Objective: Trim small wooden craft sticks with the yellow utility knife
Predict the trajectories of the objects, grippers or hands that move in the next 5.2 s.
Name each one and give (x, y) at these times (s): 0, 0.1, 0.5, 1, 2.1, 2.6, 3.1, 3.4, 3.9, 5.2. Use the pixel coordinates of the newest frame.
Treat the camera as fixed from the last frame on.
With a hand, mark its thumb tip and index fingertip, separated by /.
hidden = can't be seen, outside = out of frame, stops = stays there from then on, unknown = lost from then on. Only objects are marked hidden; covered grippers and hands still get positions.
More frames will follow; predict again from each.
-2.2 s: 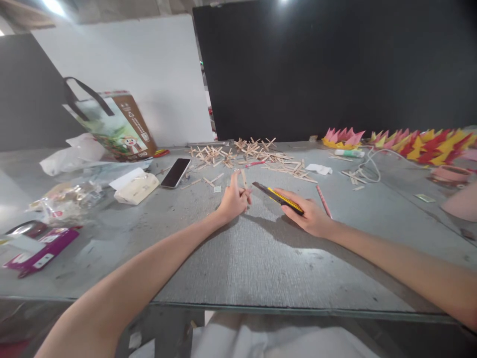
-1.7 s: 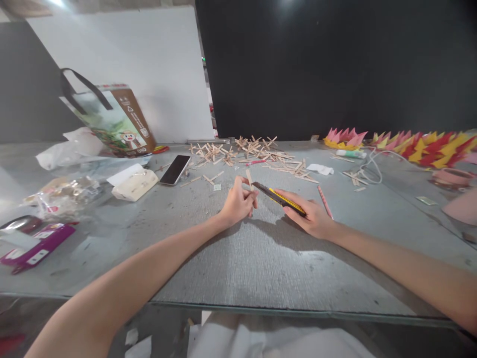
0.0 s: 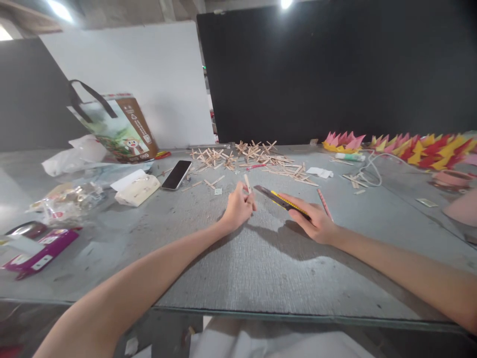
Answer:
yellow and black utility knife: (285, 203) (286, 203) (305, 176) hidden (302, 205) (302, 205) (291, 204) (284, 203) stops
small wooden craft stick: (248, 187) (240, 185) (271, 199) (275, 213) (277, 221) (276, 221) (278, 222) (277, 223) (277, 223) (250, 186)
left hand: (254, 194)/(249, 193) (250, 191)/(244, 191) (268, 208)/(263, 214) (271, 217)/(266, 218) (269, 222)/(267, 222) (269, 222)/(267, 222) (269, 221)/(266, 221) (268, 221)/(264, 221) (265, 216)/(262, 216) (257, 199)/(254, 185)
right hand: (291, 215)/(278, 196) (293, 215)/(279, 196) (306, 184)/(297, 171) unknown

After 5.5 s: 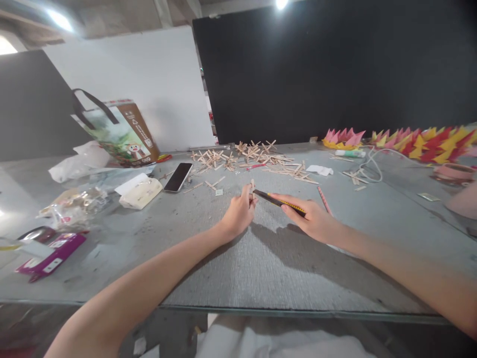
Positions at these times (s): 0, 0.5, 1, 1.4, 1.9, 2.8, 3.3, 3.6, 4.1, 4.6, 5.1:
yellow and black utility knife: (281, 203) (282, 205) (281, 204) (279, 205) (278, 204) (293, 193) (300, 187) (297, 202) (293, 205) (293, 204) (277, 200)
small wooden craft stick: (252, 189) (252, 187) (250, 183) (251, 185) (248, 183) (244, 180) (269, 214) stops

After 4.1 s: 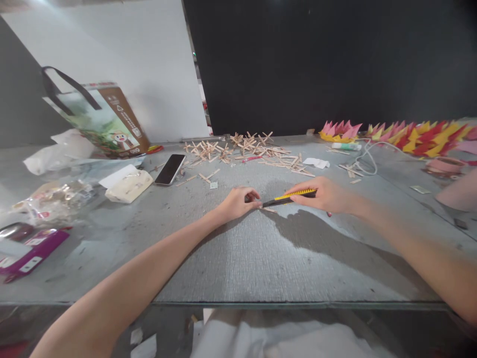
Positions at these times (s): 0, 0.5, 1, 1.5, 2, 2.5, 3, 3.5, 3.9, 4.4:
yellow and black utility knife: (289, 198) (289, 197) (274, 193) (285, 186) (280, 189) (280, 195) (281, 195) (281, 195) (277, 195) (274, 195)
small wooden craft stick: (267, 209) (266, 210) (264, 210) (257, 195) (248, 180) (249, 183) (248, 180) (246, 176) (247, 177) hidden
left hand: (261, 204)/(260, 203) (261, 205)/(258, 207) (255, 199)/(256, 197) (229, 181)/(233, 178) (253, 194)/(251, 179) (252, 194)/(252, 183) (254, 194)/(250, 186) (253, 189)/(249, 178) (248, 188)/(253, 179) (248, 186)/(249, 167)
right hand: (292, 197)/(285, 198) (292, 197)/(283, 199) (278, 192)/(279, 200) (287, 187)/(281, 191) (282, 191)/(272, 188) (282, 199)/(268, 188) (282, 200)/(268, 188) (283, 202)/(269, 186) (281, 202)/(267, 187) (278, 203)/(268, 186)

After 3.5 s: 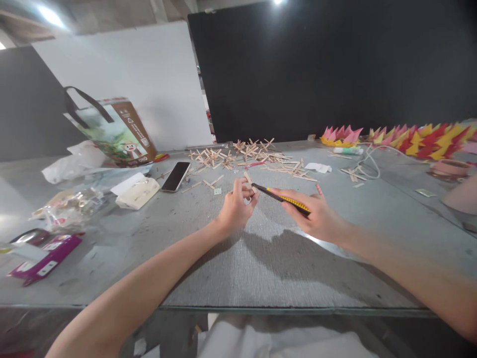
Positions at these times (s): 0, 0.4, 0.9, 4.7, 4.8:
yellow and black utility knife: (283, 200) (280, 200) (276, 200) (274, 215) (274, 215)
left hand: (256, 194)/(252, 184) (251, 193)/(256, 184) (251, 191)/(252, 173) (251, 191)/(239, 173) (252, 191)/(242, 179)
right hand: (285, 206)/(271, 191) (284, 206)/(270, 192) (281, 208)/(270, 191) (282, 229)/(276, 216) (277, 226)/(272, 212)

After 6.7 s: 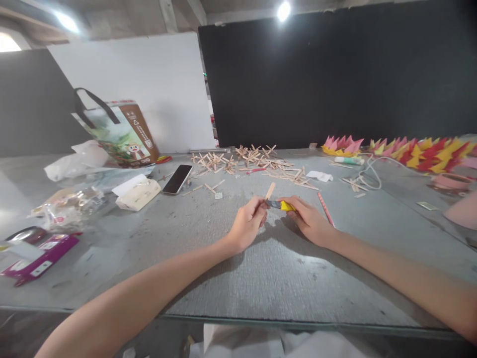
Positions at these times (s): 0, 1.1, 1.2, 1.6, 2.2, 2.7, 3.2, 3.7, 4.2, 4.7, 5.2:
left hand: (266, 204)/(268, 210) (267, 205)/(269, 212) (268, 205)/(269, 213) (271, 206)/(269, 213) (272, 203)/(268, 216) (270, 202)/(268, 216) (272, 204)/(268, 217) (272, 210)/(267, 219) (271, 208)/(265, 218) (267, 209)/(262, 218) (267, 211)/(265, 221)

